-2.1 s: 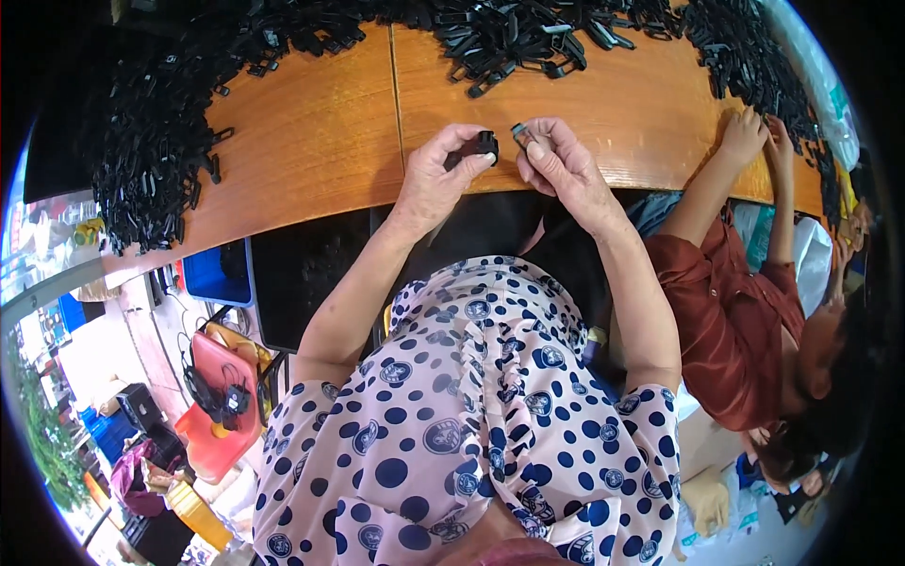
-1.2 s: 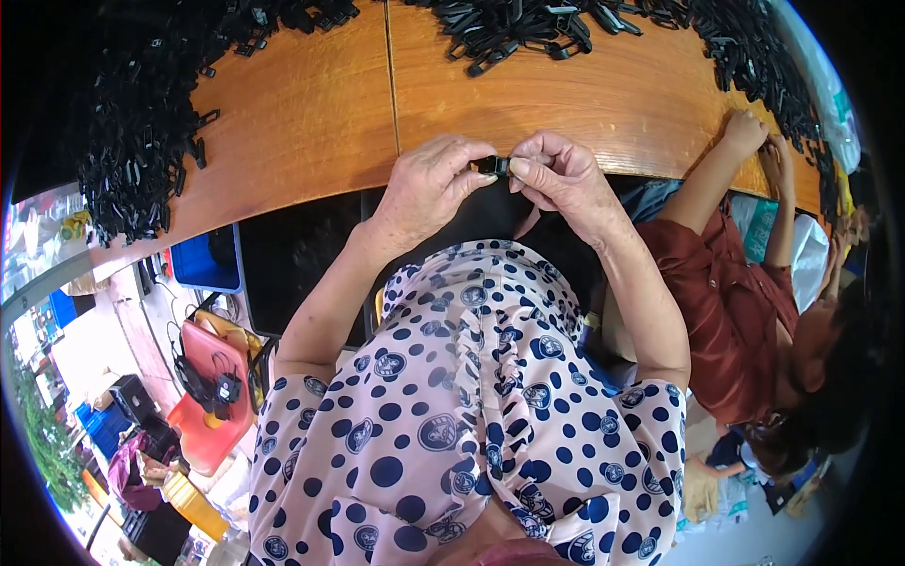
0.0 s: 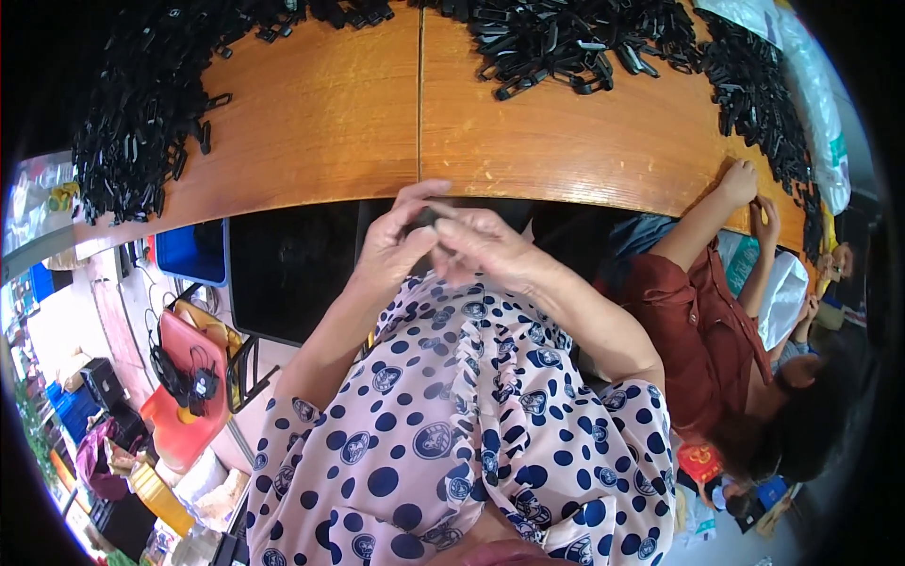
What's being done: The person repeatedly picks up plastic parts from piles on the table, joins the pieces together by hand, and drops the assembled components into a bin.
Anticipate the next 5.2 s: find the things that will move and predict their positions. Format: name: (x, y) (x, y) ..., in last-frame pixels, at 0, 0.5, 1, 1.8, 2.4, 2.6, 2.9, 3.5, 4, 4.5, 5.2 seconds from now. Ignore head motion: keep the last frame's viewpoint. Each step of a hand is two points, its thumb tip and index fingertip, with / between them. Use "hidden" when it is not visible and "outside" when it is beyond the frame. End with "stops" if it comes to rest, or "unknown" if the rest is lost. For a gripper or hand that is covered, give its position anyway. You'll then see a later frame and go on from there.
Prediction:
black plastic clip cover: hidden hidden (278, 40) (497, 146) (507, 171) (505, 191) (508, 160) (307, 53) hidden hidden hidden
black plastic clip frame: hidden hidden (590, 106) (519, 155) (520, 175) (516, 194) (514, 168) (307, 53) hidden hidden hidden
bunch of black plastic parts: hidden hidden hidden hidden hidden hidden hidden hidden outside (302, 1) (367, 23)
left hand: (434, 226)/(446, 215) (285, 176)/(279, 164) (275, 46)/(273, 29) (496, 159)/(502, 138) (497, 186)/(497, 169) (500, 205)/(496, 185) (504, 172)/(500, 157) (316, 47)/(311, 36) outside outside outside
right hand: (440, 220)/(429, 248) (603, 107)/(601, 85) (582, 109)/(584, 96) (532, 156)/(526, 152) (523, 173)/(526, 178) (518, 188)/(523, 193) (521, 154)/(501, 166) (439, 157)/(448, 137) (461, 153)/(465, 147) (460, 142)/(467, 142) (455, 134)/(463, 135)

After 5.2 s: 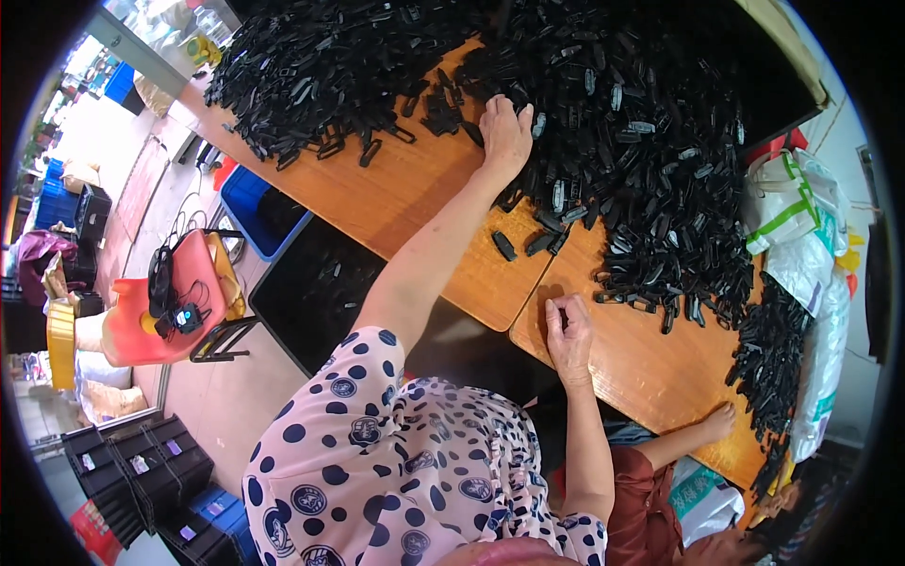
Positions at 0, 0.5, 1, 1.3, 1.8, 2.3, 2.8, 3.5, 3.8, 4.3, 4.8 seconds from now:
bunch of black plastic parts: (534, 163) (527, 168) (528, 176) (538, 185) (530, 183) stops
black plastic clip: (503, 246) (503, 246) (503, 246) (503, 246) (489, 258) (559, 331) (566, 345) hidden hidden hidden hidden
black plastic clip frame: hidden hidden hidden hidden (648, 315) (618, 347) (602, 352) (597, 335) (599, 335) (574, 343) (570, 360)
black plastic clip cover: hidden hidden hidden hidden hidden (506, 248) (506, 248) (506, 248) (506, 248) (523, 287) (558, 350)
left hand: (526, 110)/(509, 108) (462, 98)/(444, 92) (509, 133)/(491, 125) (518, 156)/(504, 146) (494, 246)/(501, 241) (560, 331)/(571, 322) (565, 338)/(580, 334) (371, 311)/(374, 296) (473, 253)/(475, 244) (523, 275)/(528, 276) (548, 356)/(559, 340)
right hand: (550, 303)/(555, 307) (552, 304)/(556, 307) (589, 314)/(587, 318) (632, 313)/(644, 297) (642, 319)/(649, 314) (636, 346)/(637, 319) (614, 360)/(617, 353) (592, 336)/(601, 320) (604, 327)/(608, 314) (585, 338)/(575, 325) (580, 361)/(573, 354)

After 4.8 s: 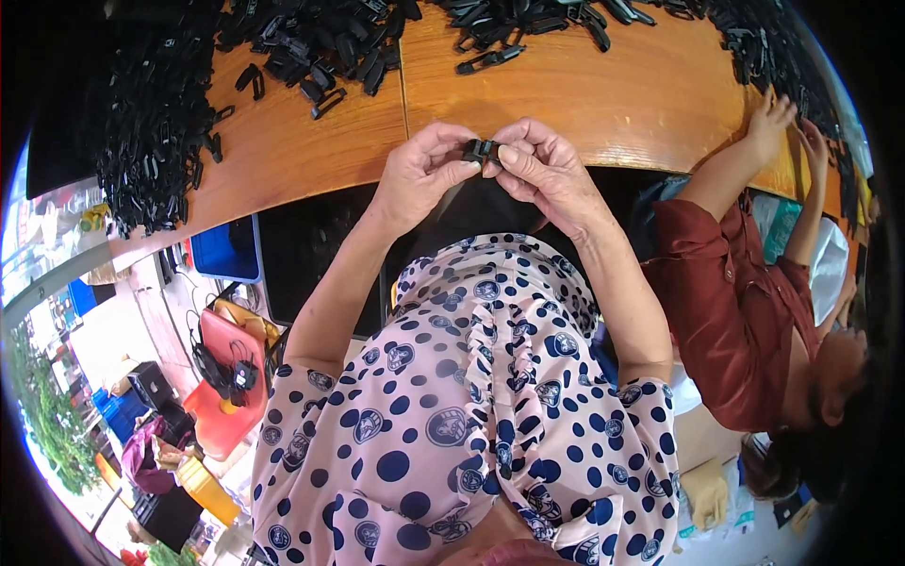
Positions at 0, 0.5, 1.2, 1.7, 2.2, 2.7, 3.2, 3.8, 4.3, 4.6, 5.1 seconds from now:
black plastic clip frame: (493, 151) (507, 172) (494, 188) (497, 163) (452, 147) hidden hidden hidden hidden hidden hidden
black plastic clip cover: (475, 150) (485, 169) (478, 187) (485, 157) (444, 148) hidden hidden hidden hidden hidden hidden
black plastic clip frame: (479, 62) (479, 62) (479, 62) (479, 62) (479, 62) (483, 67) (407, 70) (478, 136) (479, 132) (488, 139) (480, 162)
black plastic clip cover: hidden hidden hidden hidden hidden hidden hidden (315, 92) (339, 117) (469, 133) (466, 159)
left hand: (472, 165)/(472, 140) (484, 183)/(484, 159) (478, 199)/(477, 175) (478, 166)/(478, 148) (454, 157)/(464, 136) (190, 149)/(182, 147) (226, 126)/(219, 115) (305, 96)/(310, 82) (368, 114)/(362, 94) (466, 155)/(460, 126) (463, 177)/(459, 149)
right hand: (505, 144)/(494, 142) (518, 169)/(508, 163) (500, 185)/(506, 186) (508, 150)/(480, 163) (460, 158)/(450, 171) (505, 72)/(493, 51) (431, 93)/(417, 62) (492, 127)/(483, 126) (497, 130)/(488, 122) (511, 135)/(498, 129) (498, 156)/(496, 160)

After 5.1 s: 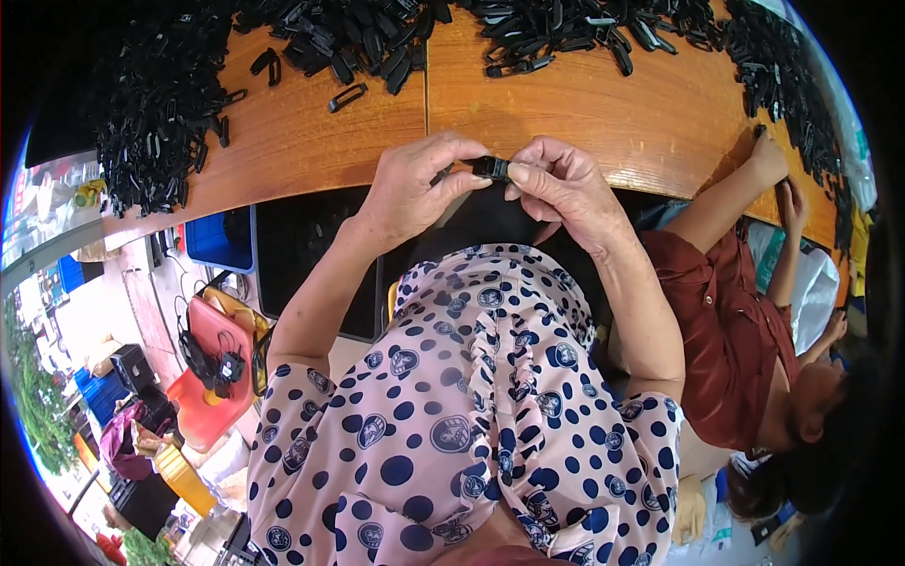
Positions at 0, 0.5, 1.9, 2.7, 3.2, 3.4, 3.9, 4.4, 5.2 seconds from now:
black plastic clip frame: (346, 96) (346, 96) (341, 97) (439, 106) stops
black plastic clip frame: (503, 171) (491, 187) hidden hidden hidden hidden hidden hidden hidden
black plastic clip frame: hidden hidden (508, 56) (560, 113) (513, 147) (515, 151) (506, 169) (509, 197) (445, 160)
black plastic clip cover: hidden hidden hidden (348, 83) (485, 139) (491, 145) (488, 167) (494, 187) (434, 155)
left hand: (480, 184)/(479, 156) (478, 191)/(475, 172) (344, 110)/(335, 99) (342, 89)/(343, 79) (482, 158)/(481, 131) (487, 164)/(487, 139) (482, 180)/(481, 156) (491, 202)/(490, 185) (440, 158)/(460, 154)
right hand: (519, 167)/(515, 171) (498, 170)/(487, 183) (535, 79)/(518, 64) (552, 115)/(557, 99) (529, 144)/(522, 136) (531, 147)/(522, 141) (517, 162)/(517, 160) (512, 180)/(508, 189) (458, 159)/(446, 195)

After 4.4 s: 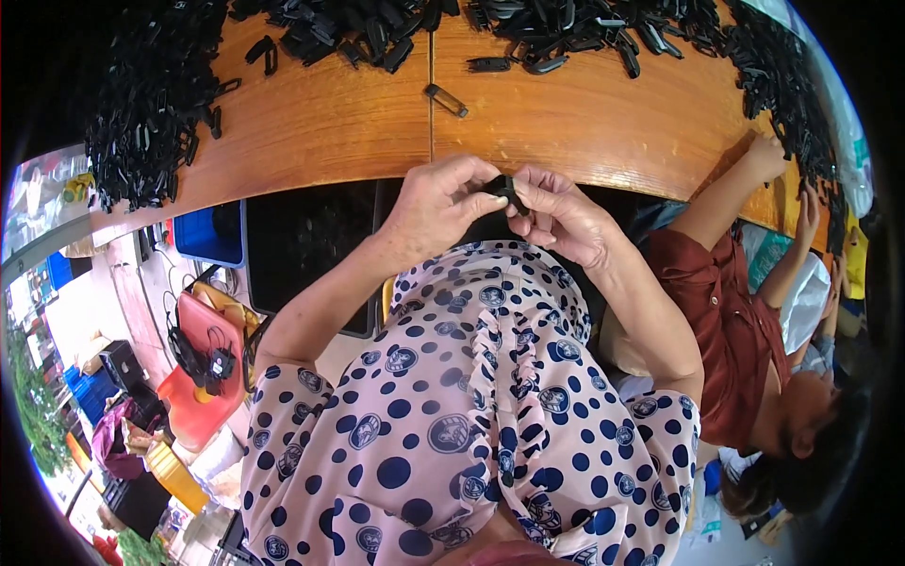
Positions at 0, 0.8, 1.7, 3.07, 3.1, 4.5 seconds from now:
black plastic clip frame: (447, 100) (447, 100) (482, 86) (510, 154) (517, 161) hidden
black plastic clip frame: (513, 197) (449, 157) hidden hidden hidden hidden
black plastic clip cover: (498, 185) (438, 151) hidden hidden hidden hidden
black plastic clip cover: (488, 64) (488, 64) (558, 128) (502, 153) (508, 160) hidden
left hand: (495, 201)/(494, 183) (445, 155)/(465, 151) (486, 95)/(482, 75) (508, 178)/(509, 156) (509, 181)/(510, 159) (223, 198)/(209, 197)
right hand: (518, 179)/(512, 188) (464, 157)/(449, 192) (552, 126)/(555, 120) (526, 147)/(529, 148) (530, 155)/(536, 157) (365, 222)/(370, 217)

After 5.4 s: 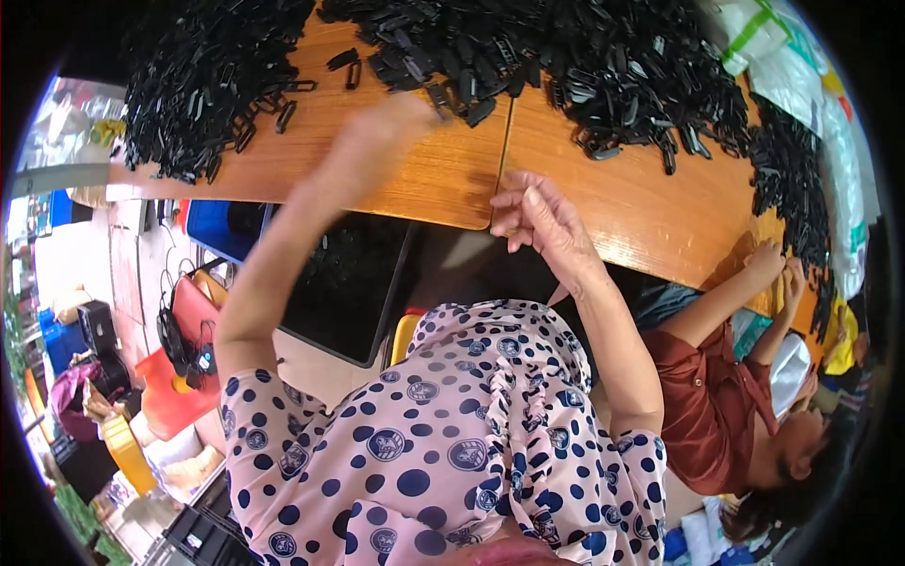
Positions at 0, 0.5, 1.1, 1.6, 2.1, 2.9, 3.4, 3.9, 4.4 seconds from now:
black plastic clip frame: hidden (580, 207) (587, 221) (599, 221) (585, 238) (571, 256) hidden hidden hidden
black plastic clip cover: hidden hidden (503, 143) (568, 201) (567, 228) (568, 237) hidden hidden hidden
black plastic clip frame: hidden hidden hidden hidden hidden hidden (606, 156) (629, 177) (614, 205)
black plastic clip cover: hidden hidden hidden hidden hidden hidden hidden (443, 131) (570, 209)
black plastic loop: hidden hidden hidden hidden hidden hidden hidden (466, 106) (534, 146)
left hand: (415, 131)/(425, 122) (484, 114)/(472, 97) (495, 136)/(502, 136) (565, 216)/(574, 196) (562, 240)/(570, 219) (566, 247)/(578, 227) (424, 110)/(436, 94) (442, 143)/(443, 128) (561, 217)/(567, 202)
right hand: (530, 191)/(507, 187) (589, 214)/(583, 196) (599, 224)/(590, 208) (614, 229)/(609, 215) (594, 239)/(588, 232) (588, 244)/(549, 260) (615, 178)/(621, 158) (624, 181)/(629, 161) (611, 203)/(614, 197)

